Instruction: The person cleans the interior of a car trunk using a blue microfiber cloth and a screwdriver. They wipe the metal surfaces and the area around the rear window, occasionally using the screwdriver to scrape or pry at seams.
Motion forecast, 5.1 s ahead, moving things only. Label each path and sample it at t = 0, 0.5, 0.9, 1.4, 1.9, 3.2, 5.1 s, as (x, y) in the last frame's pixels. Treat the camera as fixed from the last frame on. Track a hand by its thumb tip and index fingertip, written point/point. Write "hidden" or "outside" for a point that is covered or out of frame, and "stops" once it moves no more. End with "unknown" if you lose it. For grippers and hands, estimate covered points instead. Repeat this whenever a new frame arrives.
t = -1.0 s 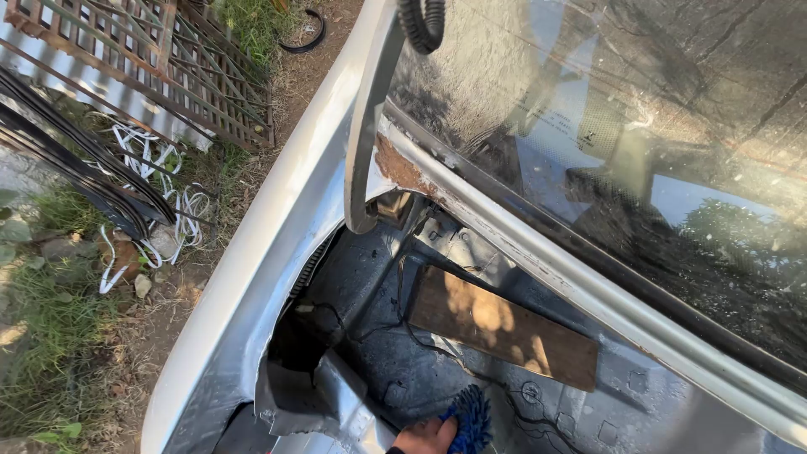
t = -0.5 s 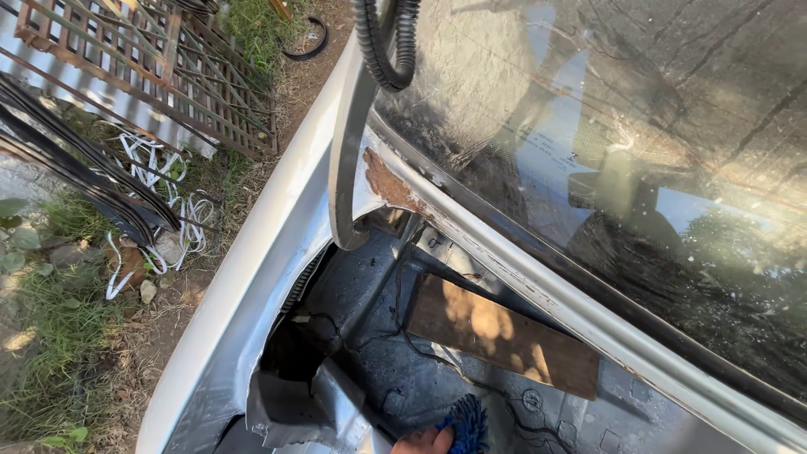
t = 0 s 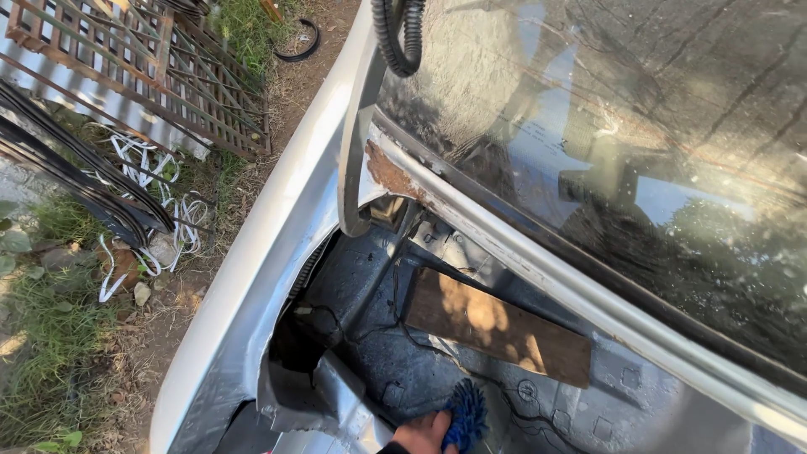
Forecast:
blue shaggy microfiber cloth: (465, 415) (397, 428) (454, 328) (405, 228) (391, 205) (350, 220) hidden
left hand: (450, 447)/(445, 410) outside/(376, 366) (437, 381)/(442, 292) (421, 140)/(401, 136) (417, 174)/(394, 167) (366, 126)/(341, 96) unknown

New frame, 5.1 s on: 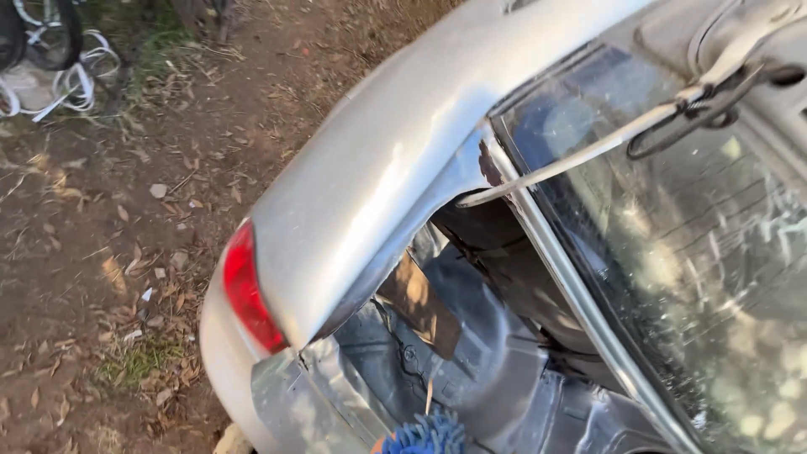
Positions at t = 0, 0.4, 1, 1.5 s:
blue-handled screwdriver: hidden hidden (177, 335) outside

